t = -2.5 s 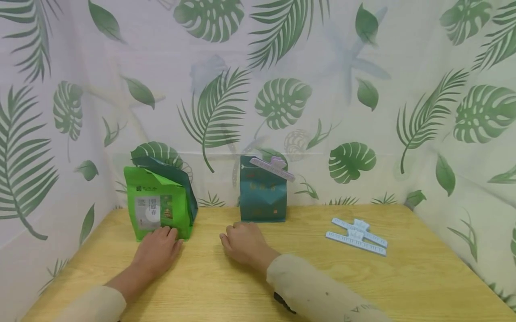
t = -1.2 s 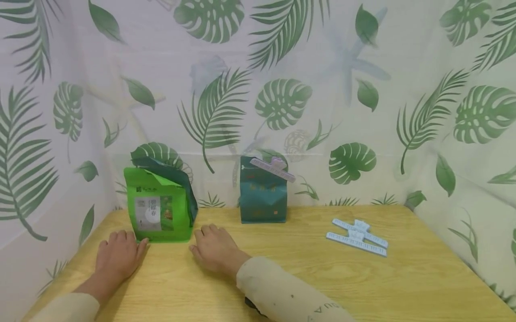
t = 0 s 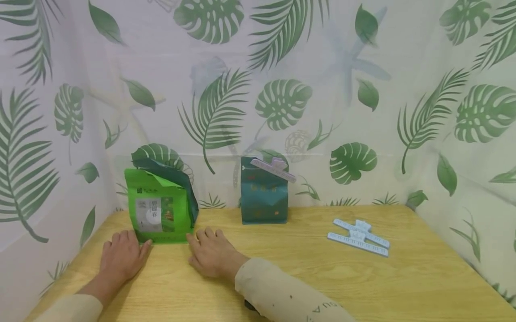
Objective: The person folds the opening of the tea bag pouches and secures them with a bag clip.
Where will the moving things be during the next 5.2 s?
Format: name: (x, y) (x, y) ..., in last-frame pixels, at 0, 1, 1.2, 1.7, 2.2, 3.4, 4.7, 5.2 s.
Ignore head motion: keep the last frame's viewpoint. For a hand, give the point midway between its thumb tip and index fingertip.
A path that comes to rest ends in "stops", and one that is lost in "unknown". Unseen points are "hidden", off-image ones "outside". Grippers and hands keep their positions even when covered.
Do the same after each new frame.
bright green tea pouch: (159, 207) (158, 208) (159, 209) (162, 211) (166, 214) (175, 216) (188, 216) (193, 216)
left hand: (159, 233) (160, 235) (160, 235) (160, 235) (162, 235) (171, 238) (182, 243) (186, 244)
right hand: (202, 239) (202, 238) (202, 240) (206, 243) (207, 246) (218, 242) (232, 245) (237, 243)

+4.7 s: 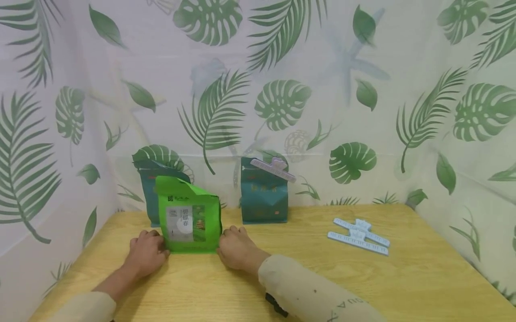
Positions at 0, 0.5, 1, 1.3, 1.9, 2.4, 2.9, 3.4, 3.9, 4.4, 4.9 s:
bright green tea pouch: (189, 216) (193, 217) (198, 216) (202, 217) (207, 217) (207, 217) (210, 217) (214, 217) (224, 217) (234, 216) (238, 217)
left hand: (183, 243) (187, 245) (191, 244) (194, 244) (198, 244) (199, 243) (201, 243) (204, 244) (212, 244) (221, 243) (224, 242)
right hand: (233, 245) (237, 243) (241, 243) (245, 243) (248, 239) (248, 238) (250, 241) (255, 241) (263, 240) (272, 241) (275, 241)

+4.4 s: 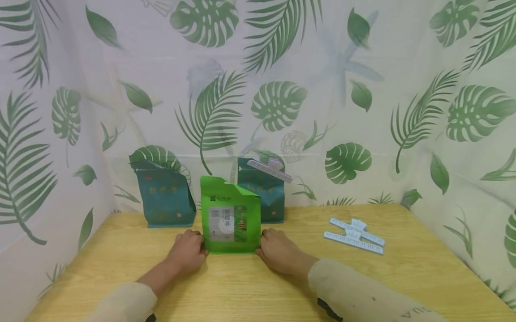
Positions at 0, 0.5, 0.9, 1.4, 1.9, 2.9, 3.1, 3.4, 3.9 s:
bright green tea pouch: (231, 216) (235, 217) (240, 217) (249, 216) (259, 217) (263, 215) stops
left hand: (218, 243) (221, 242) (224, 243) (232, 244) (242, 244) (246, 241) (246, 240) (246, 240) (246, 235)
right hand: (269, 241) (272, 241) (275, 239) (284, 240) (291, 239) (297, 239) (296, 239) (296, 239) (299, 227)

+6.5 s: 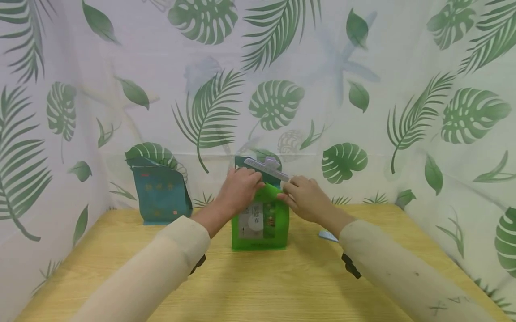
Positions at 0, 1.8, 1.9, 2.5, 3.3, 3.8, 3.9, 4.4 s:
light blue bag clip: (347, 241) (346, 240) (345, 241) (340, 243) (329, 232) (323, 219) (321, 216) (318, 205)
right hand: (288, 193) (350, 230) (349, 230) (343, 233) (330, 220) (326, 210) (325, 208) (324, 198)

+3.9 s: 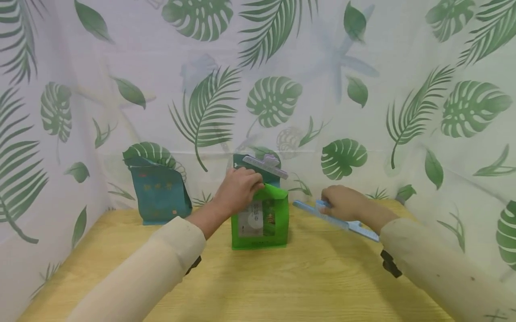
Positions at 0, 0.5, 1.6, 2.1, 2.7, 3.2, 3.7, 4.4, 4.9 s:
light blue bag clip: (321, 213) (318, 202) (313, 195) (305, 194) (295, 194) (283, 192) (272, 189) stops
left hand: (270, 185) (271, 184) (271, 184) (271, 185) (271, 186) (268, 180) (269, 181) (255, 182) (249, 187)
right hand: (324, 205) (324, 195) (321, 188) (314, 189) (306, 190) (296, 187) (284, 183) (282, 183) (287, 187)

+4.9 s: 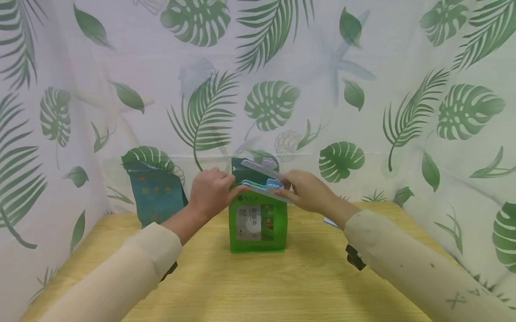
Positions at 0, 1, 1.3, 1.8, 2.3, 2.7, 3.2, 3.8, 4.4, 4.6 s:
bright green tea pouch: (258, 217) (258, 217) (258, 217) (257, 216) (257, 214) (257, 211) (257, 210) stops
left hand: (247, 190) (238, 209) (240, 222) (244, 234) (243, 236) (242, 234) (242, 232) stops
right hand: (285, 189) (294, 210) (291, 221) (290, 236) stops

